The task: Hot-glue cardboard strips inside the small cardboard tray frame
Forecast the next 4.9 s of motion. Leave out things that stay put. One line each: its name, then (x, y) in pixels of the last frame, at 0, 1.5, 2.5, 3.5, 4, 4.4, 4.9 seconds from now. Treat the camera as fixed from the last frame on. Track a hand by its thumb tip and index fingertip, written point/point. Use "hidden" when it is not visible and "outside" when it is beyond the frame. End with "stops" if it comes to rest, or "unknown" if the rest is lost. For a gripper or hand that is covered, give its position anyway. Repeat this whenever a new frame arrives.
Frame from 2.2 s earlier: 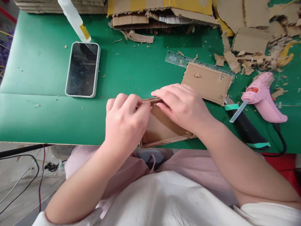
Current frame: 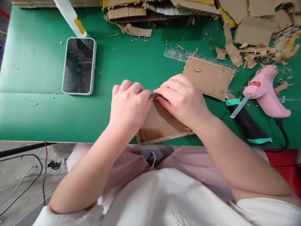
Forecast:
small cardboard tray: (162, 120) (164, 118) (148, 113) (154, 125) stops
left hand: (151, 96)/(147, 100) (154, 95)/(150, 99) (94, 87)/(110, 86) (140, 112)/(135, 119) (138, 114)/(135, 123) (137, 112)/(135, 122) (138, 110)/(134, 117)
right hand: (160, 92)/(156, 98) (172, 92)/(165, 92) (170, 97)/(169, 97) (154, 104)/(151, 103) (153, 103)/(152, 104) (150, 102)/(152, 104) (155, 102)/(155, 103)

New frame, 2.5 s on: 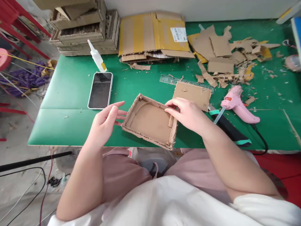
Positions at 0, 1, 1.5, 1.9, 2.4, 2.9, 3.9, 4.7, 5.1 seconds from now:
small cardboard tray: (151, 122) (156, 130) (156, 130) (156, 130) (157, 130) (157, 131) (160, 131) stops
left hand: (117, 104)/(124, 103) (145, 121)/(142, 126) (143, 122)/(142, 129) (142, 120)/(141, 129) (144, 119)/(141, 124) (144, 116)/(145, 110) (150, 112)/(150, 114) (153, 112)/(151, 115) (153, 112)/(152, 114)
right hand: (167, 110)/(166, 110) (155, 115)/(153, 114) (154, 114)/(153, 115) (152, 113)/(154, 115) (156, 113)/(156, 114) (156, 114)/(156, 113) (160, 114)/(157, 114) stops

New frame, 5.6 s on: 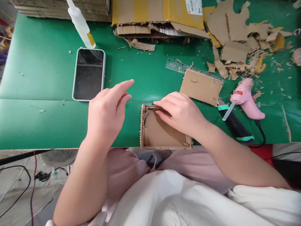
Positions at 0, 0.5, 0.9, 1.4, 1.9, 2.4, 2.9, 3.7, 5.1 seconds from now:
left hand: (126, 95)/(131, 82) (147, 124)/(146, 125) (148, 122)/(145, 123) (149, 121)/(146, 122) (149, 122)/(146, 121) (150, 128)/(148, 119) (144, 125)/(142, 120) (107, 127)/(111, 122) (186, 172)/(169, 161)
right hand: (159, 109)/(155, 105) (156, 108)/(155, 108) (156, 107)/(156, 108) (156, 107)/(157, 110) (153, 107)/(157, 109) (157, 108)/(155, 104) (154, 120)/(148, 121) (221, 154)/(219, 157) (186, 153)/(174, 151)

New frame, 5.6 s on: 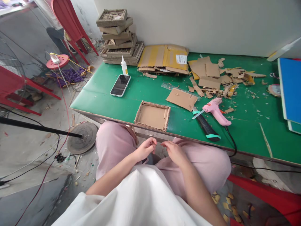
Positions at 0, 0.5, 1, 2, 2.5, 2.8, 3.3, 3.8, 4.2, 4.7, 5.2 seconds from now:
small cardboard tray: (153, 116) (153, 116) (153, 116) (143, 117) stops
pink hot glue gun: (215, 109) (215, 109) (215, 109) (214, 107) (204, 105) (196, 104) (182, 101) (173, 96) stops
left hand: (158, 146)/(156, 145) (160, 151)/(155, 147) (158, 156)/(158, 151) (143, 101)/(145, 101) (151, 103)/(154, 104) (151, 103)/(155, 102) (150, 103)/(151, 105) stops
right hand: (169, 147)/(160, 145) (164, 150)/(159, 147) (161, 159)/(153, 154) (211, 114)/(217, 113) unknown

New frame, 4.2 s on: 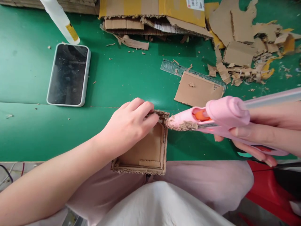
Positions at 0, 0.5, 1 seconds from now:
right hand: (220, 130)/(219, 144) (221, 139)/(240, 149) (219, 134)/(224, 146)

